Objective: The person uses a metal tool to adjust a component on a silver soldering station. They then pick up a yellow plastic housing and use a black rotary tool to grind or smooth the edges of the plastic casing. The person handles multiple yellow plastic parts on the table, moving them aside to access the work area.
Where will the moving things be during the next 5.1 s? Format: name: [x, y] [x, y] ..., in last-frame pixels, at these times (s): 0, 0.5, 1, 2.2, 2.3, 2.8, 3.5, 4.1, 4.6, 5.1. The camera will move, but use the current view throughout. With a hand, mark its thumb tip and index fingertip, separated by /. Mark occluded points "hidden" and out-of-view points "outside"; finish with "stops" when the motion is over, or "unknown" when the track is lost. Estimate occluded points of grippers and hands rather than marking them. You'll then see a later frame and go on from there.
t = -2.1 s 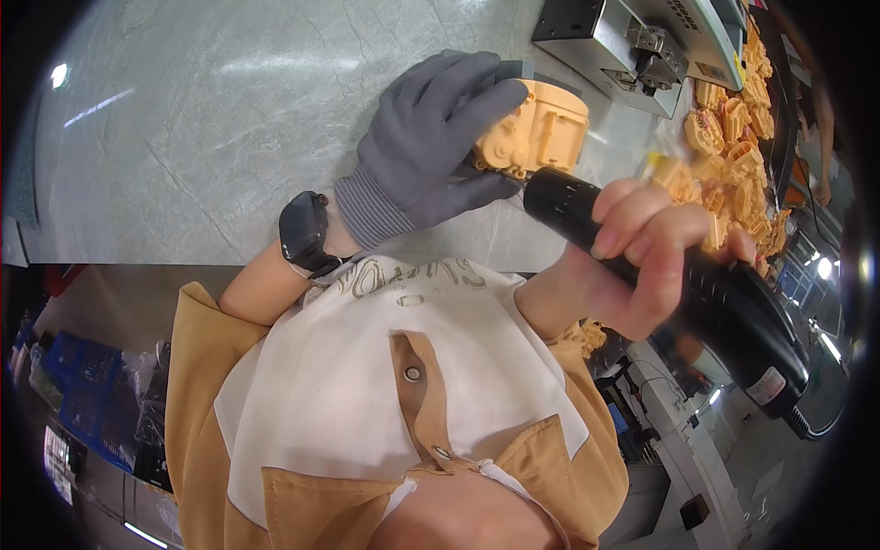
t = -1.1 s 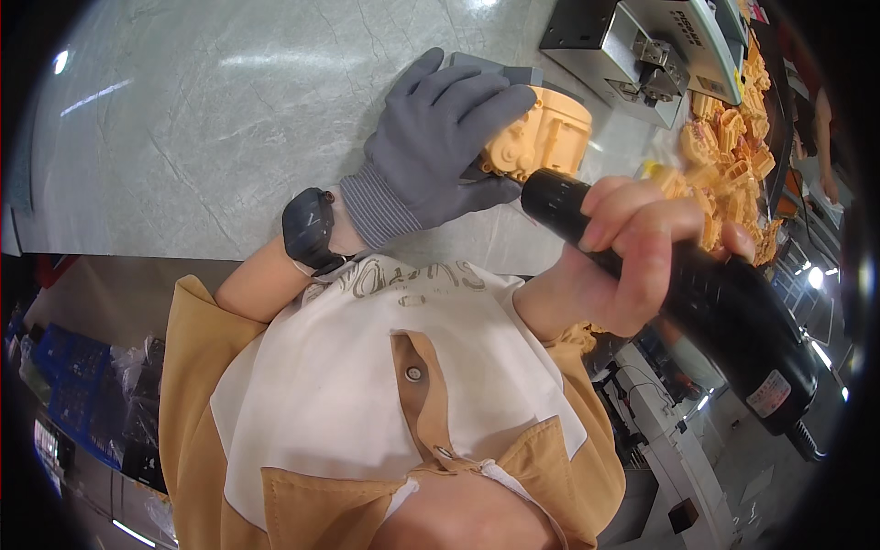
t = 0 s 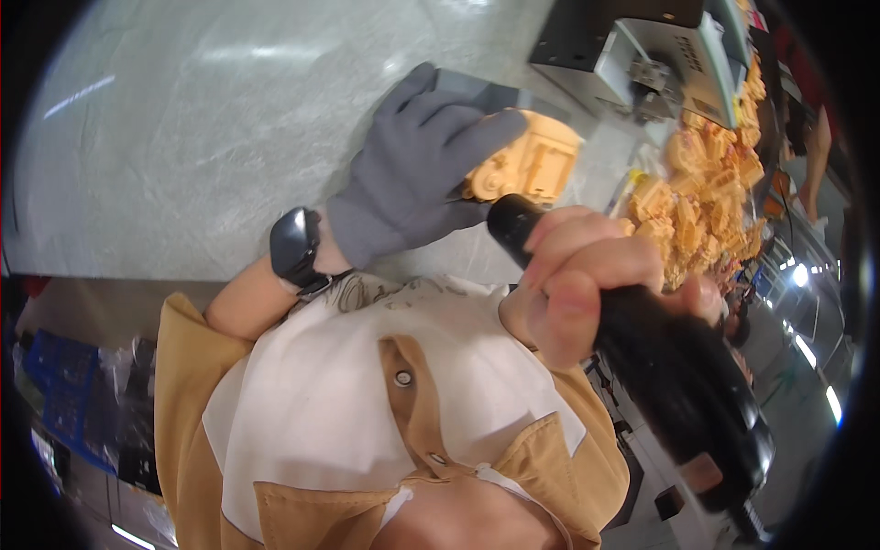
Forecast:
black electric screwdriver: [643, 344] [778, 212] [723, 310] [741, 223] [743, 223] [729, 227] [707, 337] [555, 489] outside [676, 369]
yellow plastic housing: [528, 159] [522, 162] [526, 160] [515, 159] [517, 159] [520, 163] [526, 158] [103, 264] hidden hidden
left hand: [488, 200]/[521, 124] [478, 201]/[511, 119] [495, 210]/[509, 101] [481, 206]/[509, 105] [481, 206]/[509, 105] [481, 206]/[510, 103] [508, 172]/[504, 74] [135, 308]/[97, 273] unknown
right hand: [569, 284]/[731, 288] [764, 156]/[803, 172] [716, 267]/[791, 247] [722, 148]/[768, 151] [719, 141]/[764, 149] [691, 144]/[735, 151] [733, 394]/[773, 336] outside outside [654, 371]/[696, 342]

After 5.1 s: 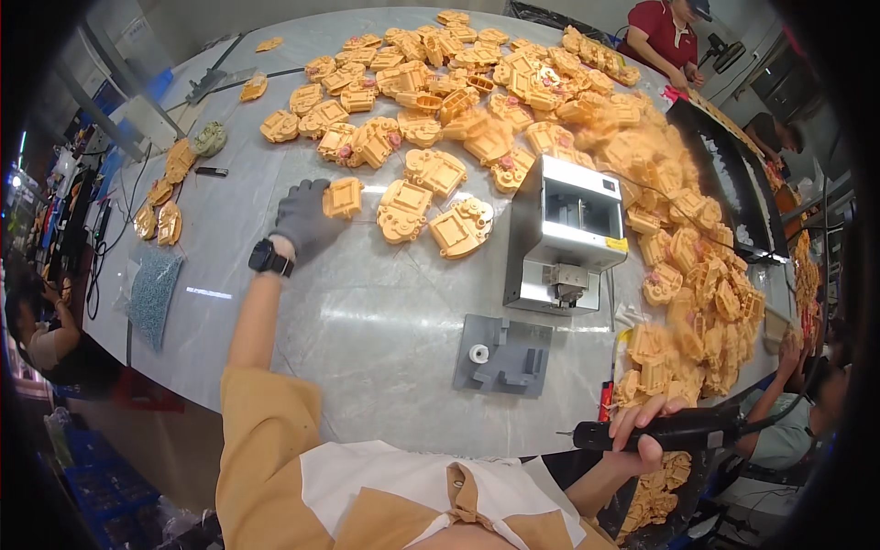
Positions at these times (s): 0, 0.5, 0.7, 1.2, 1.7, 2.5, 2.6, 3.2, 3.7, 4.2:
black electric screwdriver: [663, 432] [654, 416] [650, 414] [654, 410] [657, 419] [653, 402] [649, 406] [645, 426] [663, 415] [738, 337]
yellow plastic housing: [341, 198] [511, 348] [517, 354] [516, 356] [516, 356] [498, 348] [490, 360] [513, 359] [507, 363] [507, 363]
left hand: [341, 219]/[325, 189] [506, 377]/[504, 312] [511, 384]/[523, 320] [548, 400]/[562, 331] [532, 383]/[536, 321] [494, 384]/[515, 312] [480, 390]/[508, 325] [500, 386]/[529, 333] [549, 380]/[558, 316] [423, 47]/[406, 30]
right hand: [641, 443]/[671, 404] [637, 425]/[666, 375] [637, 421]/[662, 374] [633, 416]/[660, 372] [651, 414]/[675, 370] [646, 387]/[667, 364] [641, 392]/[663, 366] [638, 413]/[659, 388] [656, 405]/[677, 378] [734, 329]/[749, 297]

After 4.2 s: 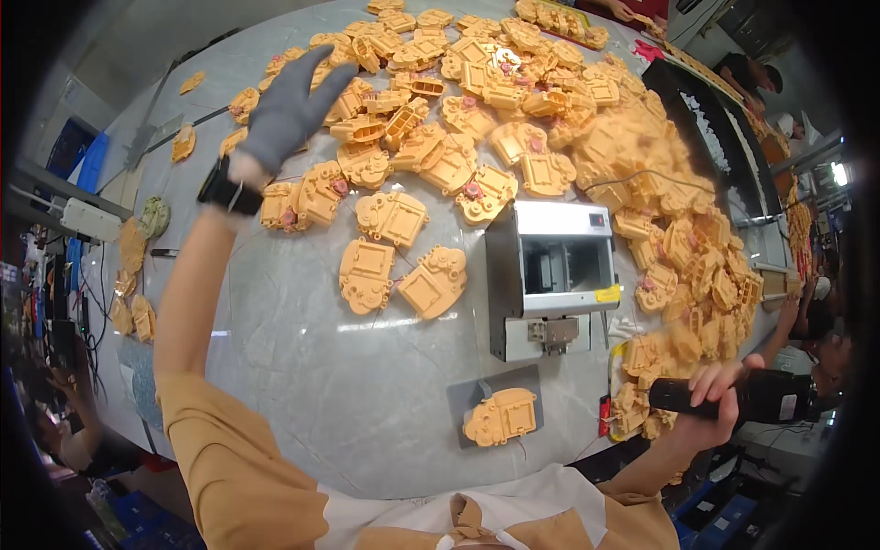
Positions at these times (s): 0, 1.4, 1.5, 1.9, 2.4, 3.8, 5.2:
black electric screwdriver: [732, 396] [709, 228] [707, 225] [720, 229] [728, 264] hidden [606, 521]
left hand: [350, 75]/[327, 50] [419, 80]/[414, 42] [418, 82]/[412, 44] [416, 83]/[415, 48] [418, 94]/[410, 61] [403, 438]/[394, 393] [420, 413]/[414, 385]
right hand: [727, 392]/[749, 347] [709, 274]/[702, 228] [707, 270]/[701, 224] [720, 277]/[715, 230] [710, 311]/[714, 260] unknown

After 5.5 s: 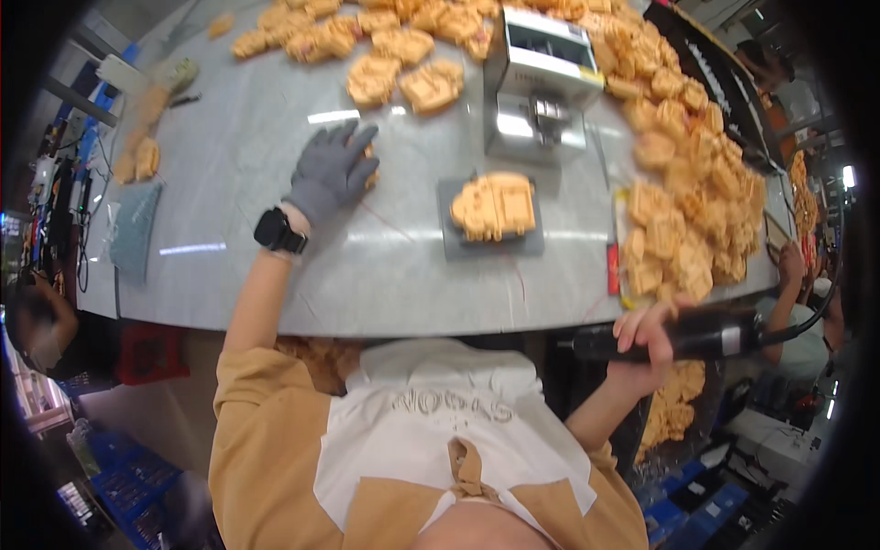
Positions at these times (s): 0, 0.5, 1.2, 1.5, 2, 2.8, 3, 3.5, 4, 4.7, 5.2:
black electric screwdriver: [668, 337] [697, 230] [692, 252] [664, 205] [718, 149] [709, 209] [713, 207] [742, 170] [718, 157] [745, 259] [733, 279]
yellow plastic housing: [369, 162] [340, 139] [348, 208] stops
yellow housing with pink gear: hidden [328, 32] [339, 42] [332, 102] [330, 148] stops
yellow housing with pink gear: hidden [293, 39] [326, 64] [315, 132] [276, 191] stops
left hand: [370, 161]/[369, 132] [360, 164]/[360, 132] [354, 46]/[331, 43] [343, 95]/[325, 77] outside [334, 3]/outside outside outside outside [430, 41]/[422, 18] [451, 73]/[444, 62]
right hand: [658, 338]/[681, 285] [677, 224]/[689, 185] [676, 242]/[690, 207] [647, 198]/[660, 168] [718, 146]/[726, 127] [711, 204]/[722, 172] [712, 205]/[724, 177] [748, 165]/[757, 150] [724, 158]/[730, 134] [751, 264]/[763, 226] [745, 287]/[762, 239]

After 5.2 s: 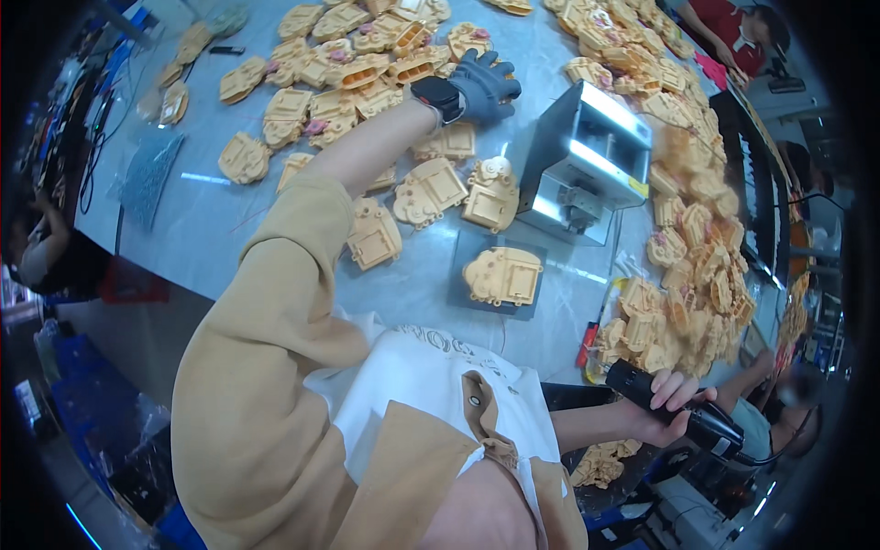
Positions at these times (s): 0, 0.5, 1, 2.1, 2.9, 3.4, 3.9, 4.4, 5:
black electric screwdriver: [677, 407] [670, 407] [664, 385] [656, 213] [617, 324] [611, 316] [672, 233] [678, 254] [621, 314]
left hand: [509, 111]/[506, 95] [490, 221]/[509, 179] [463, 225]/[463, 206] [499, 295]/[512, 241] stops
right hand: [683, 418]/[715, 386] [677, 416]/[708, 384] [671, 394]/[697, 360] [629, 178]/[661, 171] [591, 291]/[639, 275] [569, 277]/[621, 275] [643, 189]/[682, 187] [649, 213]/[695, 208] [600, 287]/[659, 266]

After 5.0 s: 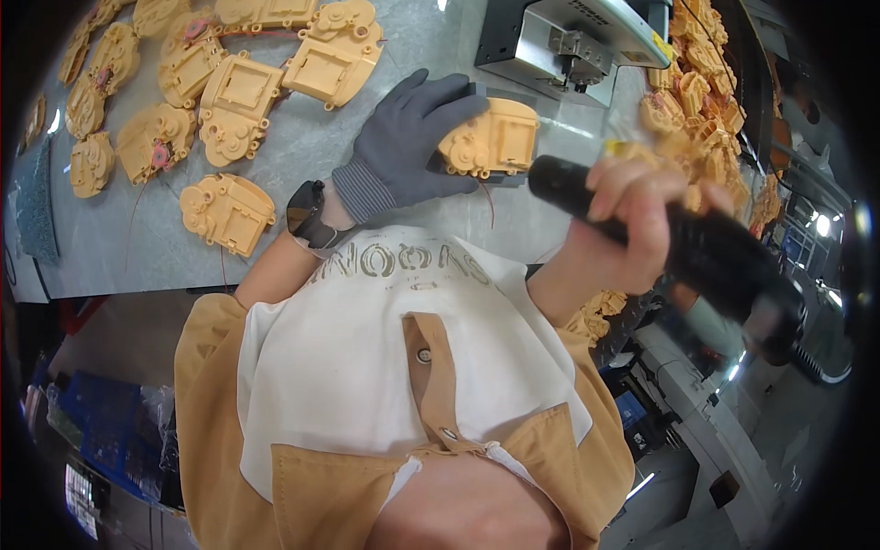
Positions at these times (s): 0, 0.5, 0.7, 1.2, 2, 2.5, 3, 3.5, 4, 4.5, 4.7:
black electric screwdriver: [677, 241] [628, 240] [616, 235] [597, 241] [699, 163] [702, 169] [706, 215] [660, 202] [666, 211] [670, 203] [668, 181]
left hand: [470, 179]/[485, 100] [468, 177]/[486, 98] [467, 176]/[483, 99] [467, 174]/[486, 103] [470, 178]/[485, 100] [469, 177]/[483, 101] [472, 179]/[481, 99] [478, 155]/[483, 118] [477, 149]/[480, 132] [480, 157]/[490, 125] [489, 159]/[478, 79]
right hand: [653, 199]/[726, 181] [573, 198]/[656, 158] [542, 177]/[619, 143] [489, 184]/[578, 160] [686, 110]/[685, 123] [690, 114]/[712, 120] [707, 174]/[735, 163] [668, 185]/[727, 143] [673, 197]/[736, 155] [651, 172]/[715, 128] [637, 139]/[696, 114]

